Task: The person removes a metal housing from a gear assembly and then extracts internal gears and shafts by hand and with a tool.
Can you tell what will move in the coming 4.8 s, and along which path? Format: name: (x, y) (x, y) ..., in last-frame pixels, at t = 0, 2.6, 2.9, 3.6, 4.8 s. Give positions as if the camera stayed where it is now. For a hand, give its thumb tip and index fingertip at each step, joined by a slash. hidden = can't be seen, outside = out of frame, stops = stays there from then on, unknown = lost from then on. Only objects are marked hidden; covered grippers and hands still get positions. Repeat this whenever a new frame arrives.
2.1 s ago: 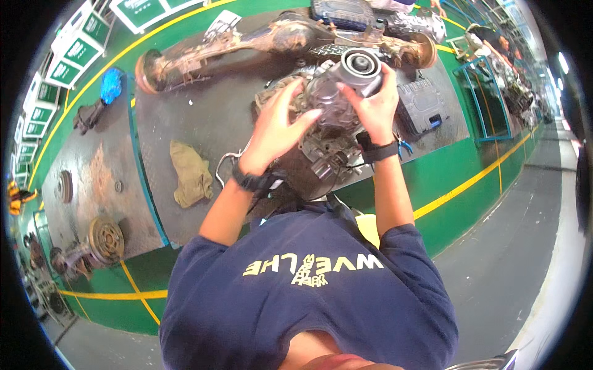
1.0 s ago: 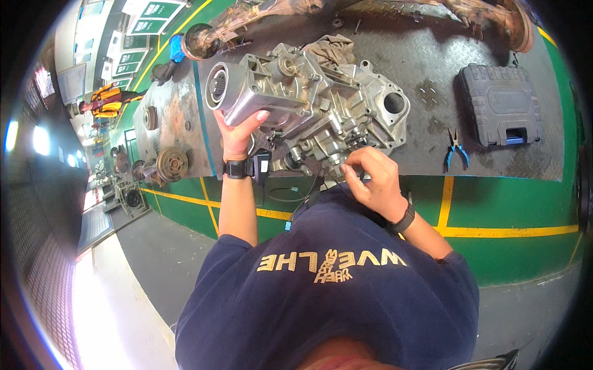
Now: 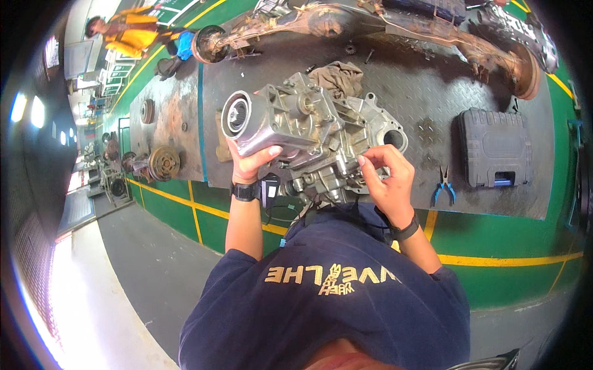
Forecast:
right hand: (363, 161)/(368, 158) (254, 95)/(263, 91) (241, 97)/(249, 87) (282, 110)/(282, 103) (259, 165)/(268, 162)

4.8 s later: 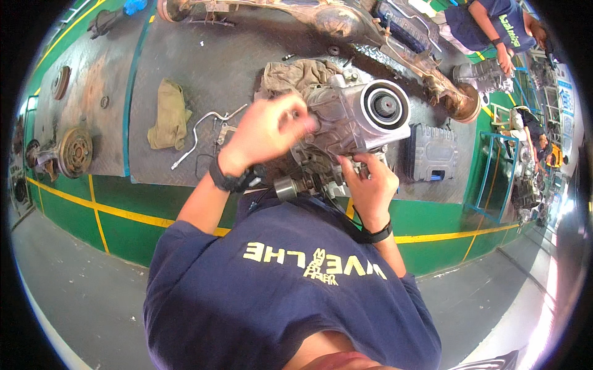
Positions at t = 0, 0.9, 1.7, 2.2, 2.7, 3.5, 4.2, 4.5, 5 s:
silver extension housing: (361, 116) (361, 116) (361, 116) (361, 116) (361, 116) (361, 116) (361, 116) (371, 109) (396, 121)
bunch of steel bolts: hidden hidden (238, 57) (250, 188) (215, 210) (186, 99) (190, 104) stops
left hand: (308, 121)/(301, 112) (329, 53)/(328, 47) (226, 33)/(245, 38) (222, 175)/(250, 166) (199, 203)/(212, 200) (188, 102)/(183, 98) (201, 111)/(199, 100) (366, 98)/(373, 73) (446, 100)/(444, 106)
right hand: (341, 161)/(357, 159) (374, 147)/(383, 138) (426, 144)/(415, 141) (247, 212)/(247, 175) (276, 276)/(268, 253) (226, 231)/(232, 213) (342, 202)/(362, 189) (354, 136)/(419, 121) (398, 156)/(449, 135)

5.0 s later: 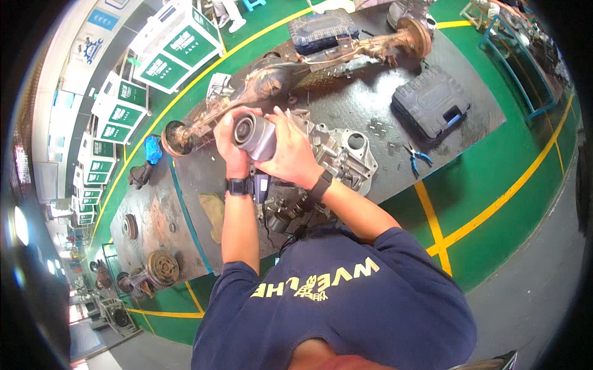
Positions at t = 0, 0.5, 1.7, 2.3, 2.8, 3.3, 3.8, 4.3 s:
silver extension housing: (259, 139) (249, 136) (250, 131) (204, 217) (213, 271) (207, 259) (213, 255) (213, 255)
olive green cloth: (213, 213) (213, 213) (213, 213) (213, 213) (213, 213) (213, 213) (217, 215) (185, 181)
left hand: (224, 118)/(248, 110) (211, 120)/(240, 111) (185, 121)/(216, 111) (177, 254)/(146, 224) (188, 277)/(180, 275) (194, 259)/(185, 258) (220, 230)/(219, 229) (178, 197)/(177, 195)
right hand: (257, 158)/(270, 115) (252, 161)/(268, 117) (231, 159)/(237, 122) (186, 253)/(159, 227) (189, 280)/(171, 260) (209, 278)/(198, 260) outside (294, 341)/(307, 320)

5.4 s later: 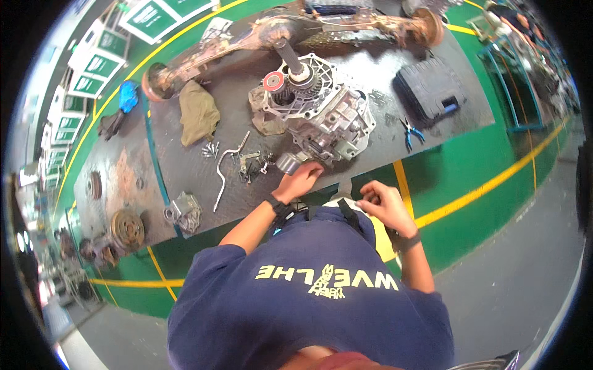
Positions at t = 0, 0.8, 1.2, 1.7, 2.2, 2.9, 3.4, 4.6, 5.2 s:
left hand: (322, 169)/(324, 167) (281, 174)/(285, 169) (316, 144)/(307, 139) (316, 139)/(308, 139) (332, 133)/(319, 147) (331, 156)/(321, 166) (324, 170)/(310, 174) (276, 163)/(280, 158) (287, 161)/(287, 152)
right hand: (359, 201)/(366, 189) (393, 187)/(394, 188) (393, 173)/(394, 175) (392, 181)/(393, 182) (400, 172)/(400, 173) (393, 154)/(392, 152) (365, 158)/(359, 159) (293, 150)/(290, 157) (299, 143)/(303, 157)

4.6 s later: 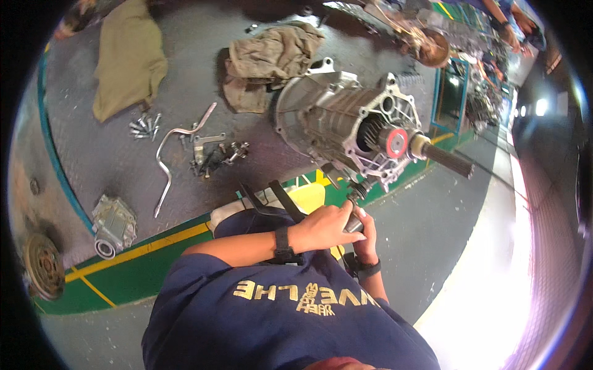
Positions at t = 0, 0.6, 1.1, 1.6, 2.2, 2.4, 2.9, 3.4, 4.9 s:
splined shaft with gear: (428, 151) (428, 151) (428, 151) (449, 156) (447, 161) (442, 148) (434, 144) (478, 174) (407, 158)
left hand: (359, 235)/(342, 215) (373, 236)/(359, 214) (452, 196)/(466, 176) (508, 167)/(494, 183) (515, 182)/(499, 195) (516, 169)/(505, 185) (518, 170)/(503, 188) (526, 209)/(513, 220) (451, 166)/(446, 174)
right hand: (362, 210)/(345, 208) (379, 211)/(369, 218) (426, 209)/(425, 206) (442, 194)/(438, 193) (443, 194)/(439, 193) (442, 192)/(439, 191) (436, 194)/(433, 193) (441, 198)/(438, 197) (421, 172)/(418, 171)

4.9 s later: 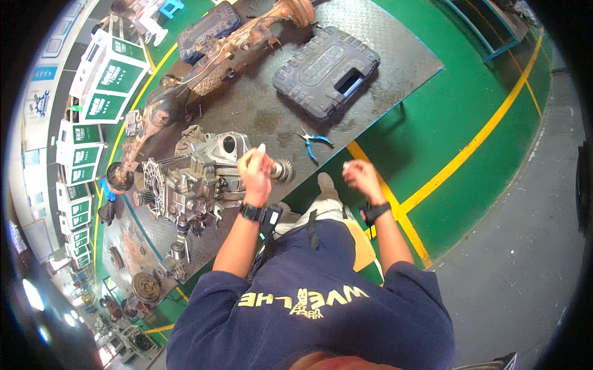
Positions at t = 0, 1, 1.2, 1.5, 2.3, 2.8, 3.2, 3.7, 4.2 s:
splined shaft with gear: (275, 170) (278, 97) (276, 91) (275, 104) stops
dark plastic tool case: (326, 73) (359, 83) (361, 86) (358, 90) stops
left hand: (259, 146)/(259, 165) (266, 71)/(270, 81) (269, 74)/(266, 81) (231, 179)/(233, 174) (171, 271)/(168, 257) (169, 265)/(172, 260) (153, 251)/(162, 248) (140, 215)/(146, 215) (135, 219)/(144, 218)
right hand: (346, 165)/(346, 166) (385, 90)/(383, 95) (391, 100)/(387, 104) (342, 122)/(343, 123) (156, 210)/(163, 207) (157, 206)/(162, 204) (153, 197)/(160, 195) (147, 185)/(159, 185) (149, 183)/(158, 184)

